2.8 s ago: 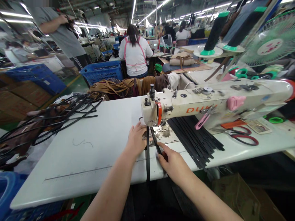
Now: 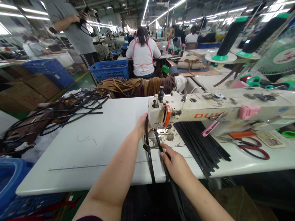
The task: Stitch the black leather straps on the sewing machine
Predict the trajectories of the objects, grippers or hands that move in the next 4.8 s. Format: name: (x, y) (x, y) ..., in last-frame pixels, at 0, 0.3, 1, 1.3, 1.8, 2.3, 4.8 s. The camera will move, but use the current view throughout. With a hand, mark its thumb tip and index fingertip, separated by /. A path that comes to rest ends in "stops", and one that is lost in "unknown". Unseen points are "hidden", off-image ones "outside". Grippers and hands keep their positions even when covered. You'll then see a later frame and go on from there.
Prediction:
black leather strap: (147, 126) (148, 127) (146, 136) (145, 135) (148, 144) (150, 147) hidden
black leather strap: (163, 155) (163, 152) (167, 146) (168, 148) (167, 148) (163, 141) hidden
left hand: (155, 124)/(154, 119) (155, 121)/(155, 118) (153, 124)/(152, 124) (152, 125)/(153, 125) (152, 143)/(156, 139) (151, 143)/(156, 138) unknown
right hand: (163, 152)/(159, 144) (162, 151)/(159, 143) (162, 156)/(159, 143) (163, 159)/(159, 143) (173, 151)/(170, 145) (193, 146)/(188, 140) (163, 153)/(159, 145)

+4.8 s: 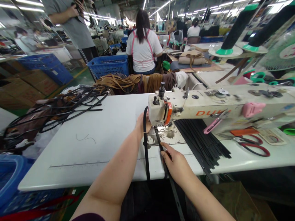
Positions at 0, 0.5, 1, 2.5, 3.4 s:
black leather strap: (163, 153) (162, 152) (161, 147) hidden hidden
right hand: (163, 151)/(159, 142) (162, 150)/(159, 142) (163, 156)/(159, 142) (186, 145)/(185, 138) (186, 142)/(183, 138)

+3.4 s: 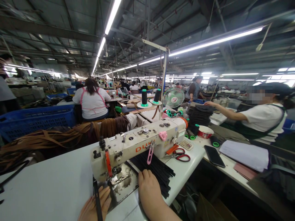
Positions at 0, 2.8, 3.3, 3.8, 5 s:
black leather strap: (138, 171) hidden hidden (136, 189) (135, 194)

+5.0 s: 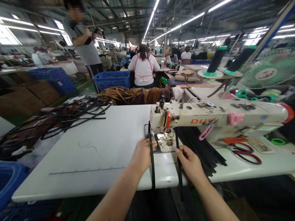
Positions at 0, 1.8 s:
black leather strap: (152, 161) (154, 172)
black leather strap: (178, 157) (163, 160)
left hand: (154, 149)/(159, 145) (155, 130)/(155, 122)
right hand: (176, 148)/(179, 155) (164, 161)/(160, 154)

